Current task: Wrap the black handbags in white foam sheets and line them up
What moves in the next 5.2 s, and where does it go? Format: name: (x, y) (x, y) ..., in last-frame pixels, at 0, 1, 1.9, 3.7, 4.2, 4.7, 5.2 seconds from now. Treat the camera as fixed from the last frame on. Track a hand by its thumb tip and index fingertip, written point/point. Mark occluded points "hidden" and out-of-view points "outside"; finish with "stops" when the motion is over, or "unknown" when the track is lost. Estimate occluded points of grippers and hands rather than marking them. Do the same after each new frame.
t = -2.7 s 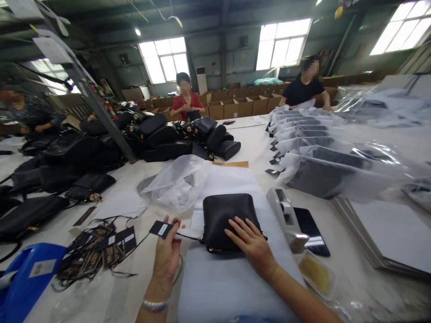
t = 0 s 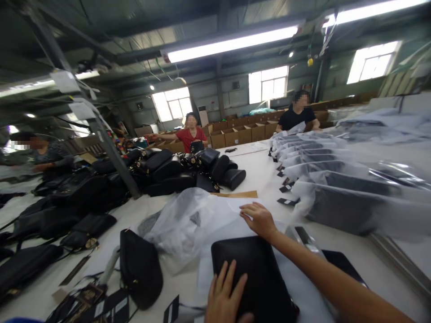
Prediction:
black leather handbag: (253, 276) (253, 291) (253, 291) (249, 276) (244, 266) stops
white foam sheet: (236, 226) (247, 241) (255, 282) (255, 285) (251, 279) (250, 278) (250, 276)
left hand: (244, 314)/(247, 278) (236, 270)/(246, 248) (216, 313)/(226, 309) outside/(258, 296) (241, 319)/(253, 303) (238, 318)/(252, 303) (243, 296)/(250, 298)
right hand: (243, 216)/(240, 216) (258, 268)/(243, 242) (289, 303)/(274, 298) outside (277, 300)/(272, 293) (283, 304)/(270, 301) (276, 319)/(258, 283)

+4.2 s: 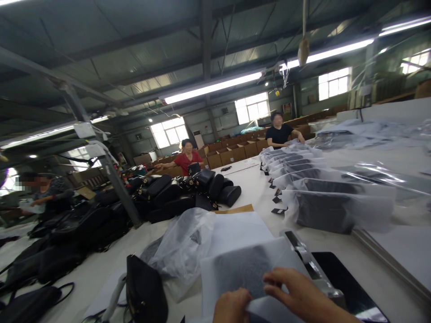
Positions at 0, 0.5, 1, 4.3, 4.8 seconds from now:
white foam sheet: (246, 278) (246, 278) (246, 277) (246, 266) (249, 272)
left hand: (242, 321)/(253, 305) (239, 320)/(251, 306) (242, 299)/(249, 301) unknown
right hand: (268, 292)/(265, 288) (276, 299)/(266, 298) (271, 313)/(253, 283) (266, 277)/(261, 279) (307, 266)/(304, 253)

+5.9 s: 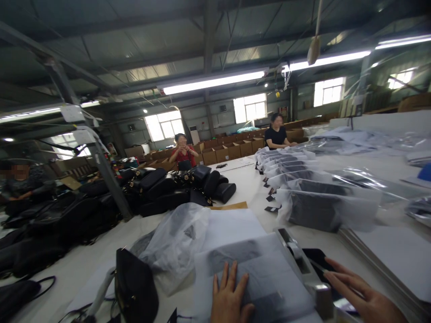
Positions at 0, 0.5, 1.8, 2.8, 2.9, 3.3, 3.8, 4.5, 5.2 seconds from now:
black leather handbag: (241, 273) (241, 278) (239, 277) (239, 275) (237, 272) (237, 274) (236, 276) (238, 284) (234, 284)
white foam sheet: (246, 276) (243, 281) (243, 281) (241, 280) (240, 277) (240, 279) (240, 281) (240, 284) (237, 285)
left hand: (245, 305)/(246, 273) (244, 295)/(246, 273) stops
right hand: (329, 275)/(323, 275) (338, 310)/(334, 314) (253, 262)/(256, 255) (317, 273)/(315, 275) (323, 282)/(320, 280) (325, 302)/(327, 310) (349, 298)/(338, 297) (223, 276)/(227, 270) (223, 252)/(226, 241)

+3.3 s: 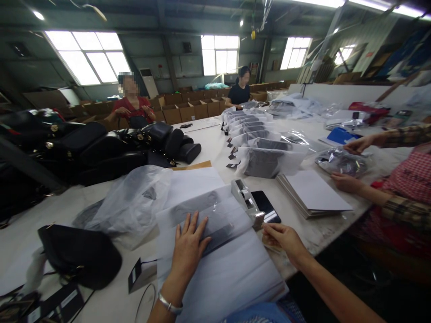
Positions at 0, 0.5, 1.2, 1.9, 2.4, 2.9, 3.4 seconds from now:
black leather handbag: (199, 221) (199, 223) (200, 228) (196, 229) (202, 217) (201, 214) (189, 194)
white foam sheet: (202, 224) (202, 226) (201, 228) (199, 229) (203, 218) (204, 214) (190, 194)
right hand: (262, 225)/(262, 229) (277, 219)/(270, 220) (186, 226)/(190, 220) (187, 207)/(190, 197) (217, 233)/(203, 229) (216, 230)/(202, 224) (202, 195)/(197, 183)

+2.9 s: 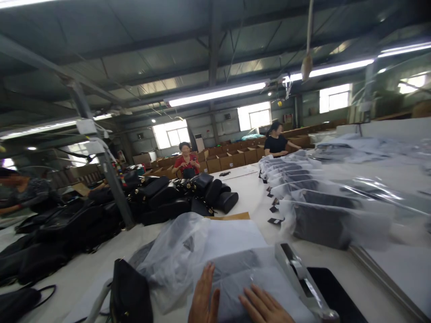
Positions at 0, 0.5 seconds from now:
black leather handbag: (237, 283) (223, 251)
white foam sheet: (240, 284) (224, 252)
left hand: (212, 290)/(213, 267) (206, 262)/(192, 249)
right hand: (256, 317)/(237, 300) (237, 255)/(231, 239)

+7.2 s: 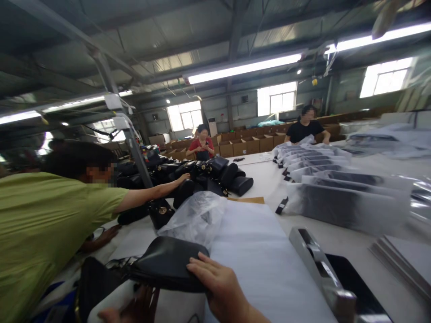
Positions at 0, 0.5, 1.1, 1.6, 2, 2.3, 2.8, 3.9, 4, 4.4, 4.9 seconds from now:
black leather handbag: (172, 264) (257, 246) (263, 246) (276, 256) (274, 255) (265, 259) (259, 256) (240, 208) stops
translucent plastic bag: (195, 220) (195, 220) (195, 220) (195, 220) (195, 220) (195, 220) (195, 220) hidden hidden (176, 211) (176, 211)
white foam sheet: (256, 265) (256, 265) (256, 265) (256, 265) (256, 265) (256, 265) (256, 265) (256, 265) (256, 265) (233, 189) (245, 192)
left hand: (108, 302)/(138, 277) (192, 263)/(190, 250) (191, 267)/(179, 260) (251, 277)/(248, 254) (258, 281)/(258, 257) (255, 282)/(257, 258) (256, 281)/(260, 260) unknown
right hand: (209, 287)/(186, 268) (277, 282)/(263, 273) (287, 279)/(269, 276) (299, 305)/(274, 286) outside unknown

